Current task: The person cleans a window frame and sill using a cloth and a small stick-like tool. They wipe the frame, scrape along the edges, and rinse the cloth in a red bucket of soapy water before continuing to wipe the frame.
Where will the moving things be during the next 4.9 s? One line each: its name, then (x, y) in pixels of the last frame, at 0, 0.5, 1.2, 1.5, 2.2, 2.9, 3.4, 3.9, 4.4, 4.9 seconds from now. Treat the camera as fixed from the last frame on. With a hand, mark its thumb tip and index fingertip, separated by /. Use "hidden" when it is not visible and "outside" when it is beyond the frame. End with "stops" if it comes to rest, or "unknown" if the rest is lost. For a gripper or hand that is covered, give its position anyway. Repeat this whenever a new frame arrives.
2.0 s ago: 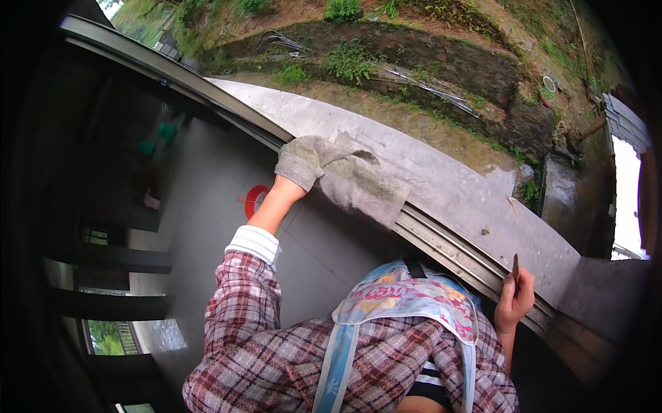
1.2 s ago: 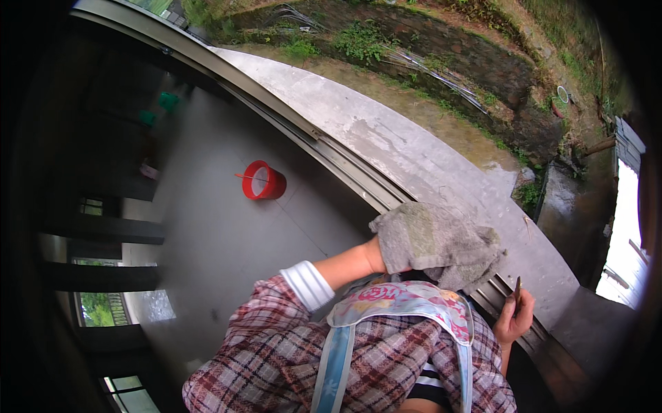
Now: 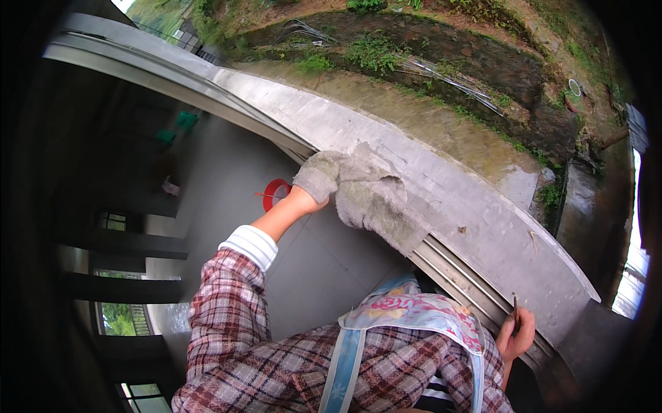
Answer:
gray cleaning cloth: (360, 193) (434, 261) (500, 351) (320, 226) (335, 193) (480, 327) (503, 372) (403, 199) (504, 291) (571, 183)
small wooden stick tool: (516, 313) (521, 312) (539, 387) (533, 352) (493, 326) (489, 403) outside (504, 379) (506, 361) (487, 372)
left hand: (331, 184)/(335, 175) (431, 272)/(443, 246) (494, 293)/(526, 295) (264, 234)/(293, 212) (344, 207)/(349, 193) (493, 339)/(506, 336) (476, 338)/(486, 333) (400, 222)/(406, 208) (514, 301)/(521, 295) (571, 128)/(574, 124)
right hand: (513, 318)/(517, 312) (513, 320)/(519, 314) (529, 382)/(541, 374) (517, 350)/(526, 338) (476, 328)/(481, 321) (474, 402)/(480, 395) outside/(490, 412) (492, 384)/(494, 377) (493, 365)/(497, 358) (475, 371)/(479, 366)

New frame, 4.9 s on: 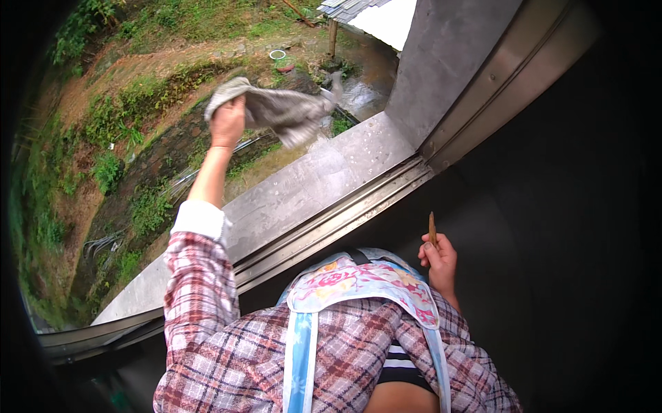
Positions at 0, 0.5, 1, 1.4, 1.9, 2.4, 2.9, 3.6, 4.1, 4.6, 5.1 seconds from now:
gray cleaning cloth: (276, 108) (306, 178) (393, 167) (378, 118) (316, 202) (322, 197) (304, 175) stops
small wooden stick tool: (432, 230) (427, 225) (419, 239) (419, 247) (410, 217) (393, 200) (380, 194) (377, 181) (372, 141) (376, 169) (375, 171)
left hand: (244, 89)/(245, 83) (322, 223)/(334, 192) (411, 187)/(424, 170) (395, 126)/(394, 112) (322, 198)/(322, 176) (322, 163)/(330, 152) (371, 196)/(380, 185) (366, 185)/(381, 170) (346, 157)/(359, 144) (354, 177)/(364, 170) (357, 179)/(366, 169)
right hand: (427, 243)/(422, 238) (426, 238)/(416, 231) (417, 250)/(409, 244) (415, 262)/(415, 251) (406, 228)/(403, 226) (396, 212)/(393, 200) (383, 201)/(382, 195) (396, 188)/(396, 182) (397, 205)/(396, 197) (389, 251)/(387, 250) (390, 235)/(389, 236)

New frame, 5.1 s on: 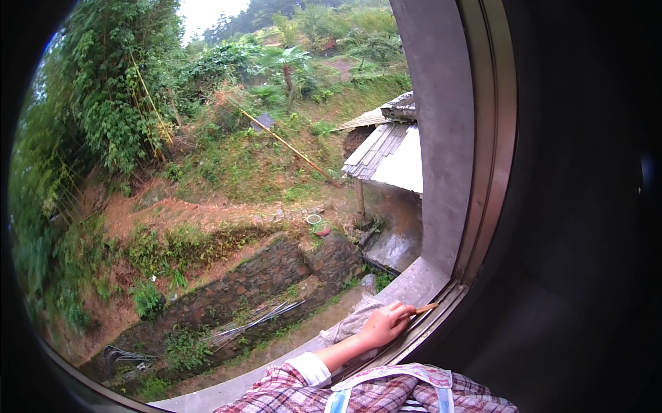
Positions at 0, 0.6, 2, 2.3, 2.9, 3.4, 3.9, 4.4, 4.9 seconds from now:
small wooden stick tool: (423, 309) (424, 309) (425, 310) (427, 304) (446, 284) (448, 288) (451, 290) (450, 301) (444, 305)
left hand: (408, 320)/(414, 310) (409, 320)/(415, 310) (413, 320)/(418, 310) (411, 313)/(420, 303) (434, 295)/(445, 285) (431, 299)/(450, 286) (435, 302)/(448, 293) (435, 309)/(449, 302) (424, 313)/(443, 304)
right hand: (450, 365)/(449, 366) (449, 362)/(447, 363) (453, 362)/(451, 364) (456, 380)/(454, 381) (452, 401)/(451, 403) stops

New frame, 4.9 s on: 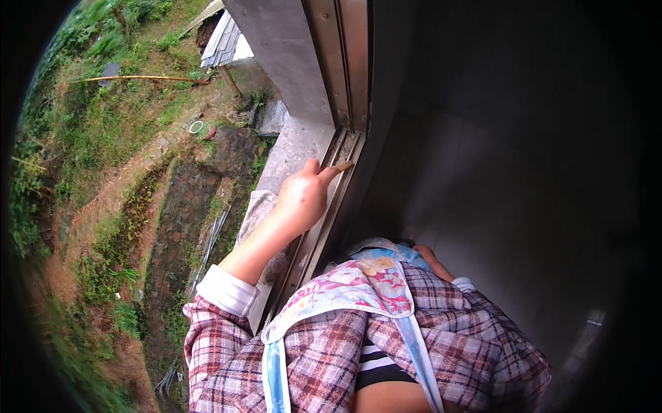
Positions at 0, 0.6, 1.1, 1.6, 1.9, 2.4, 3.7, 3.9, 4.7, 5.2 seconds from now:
small wooden stick tool: (341, 167) (331, 140) (331, 145) (335, 138) (323, 165) (340, 138) (339, 158) (336, 166) (329, 174) (334, 160)
left hand: (321, 184)/(339, 166) (319, 162)/(331, 140) (316, 168)/(329, 144) (328, 163)/(331, 153) (311, 193)/(314, 186) (329, 158)/(339, 140) (330, 184)/(335, 160) (328, 193)/(333, 170) (328, 201)/(328, 177) (332, 193)/(332, 163)
right hand: (408, 253)/(409, 253) (410, 253)/(411, 252) (410, 252)/(410, 252) (410, 253)/(410, 253) (409, 253)/(410, 253) (405, 246)/(405, 243) (402, 222)/(401, 220) (408, 193)/(406, 188) (371, 60)/(371, 33) (359, 69)/(359, 47)

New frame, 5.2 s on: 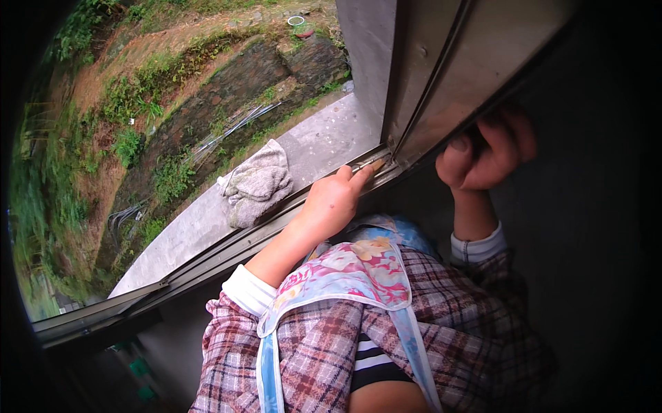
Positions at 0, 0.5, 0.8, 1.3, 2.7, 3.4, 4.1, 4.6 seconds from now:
small wooden stick tool: (373, 166) (380, 165) (381, 165) (328, 138) (378, 166) (380, 165) (369, 163) (309, 168)
left hand: (349, 193)/(370, 167) (366, 188)/(377, 165) (365, 187)/(375, 167) (304, 161)/(316, 139) (364, 188)/(376, 169) (367, 185)/(377, 166) (349, 178)/(360, 161) (289, 184)/(298, 166)
right hand: (454, 135)/(474, 116) (465, 133)/(494, 109) (468, 134)/(498, 108) (468, 136)/(493, 112) (460, 143)/(481, 116) (463, 138)/(492, 112) (460, 143)/(490, 117) (460, 146)/(488, 119)

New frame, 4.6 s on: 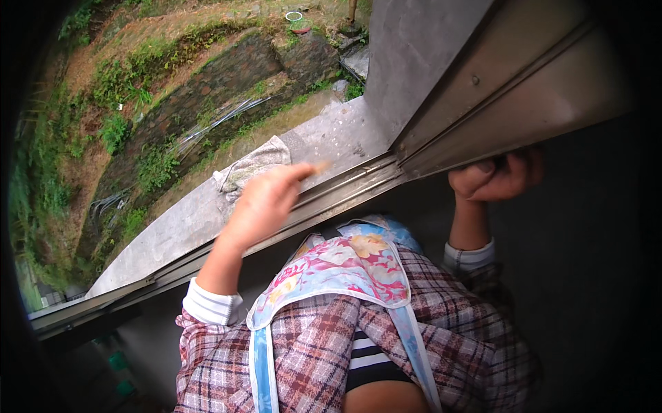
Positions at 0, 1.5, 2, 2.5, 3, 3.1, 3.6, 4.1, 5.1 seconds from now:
small wooden stick tool: (316, 168) (355, 188) (356, 199) (388, 183) (319, 194) (329, 205) (333, 165) (346, 181) (334, 174)
left hand: (294, 184)/(305, 165) (335, 203)/(344, 187) (339, 213)/(348, 200) (376, 198)/(384, 184) (311, 203)/(318, 184) (316, 217)/(325, 201) (314, 180)/(322, 166) (336, 191)/(343, 182) (312, 184)/(317, 171)
right hand: (482, 162)/(509, 140) (481, 160)/(505, 137) (481, 161)/(500, 139) (480, 161)/(507, 138) (447, 171)/(481, 148) (436, 173)/(470, 150) (433, 203)/(452, 189) (391, 214)/(392, 205) (391, 220)/(389, 213)

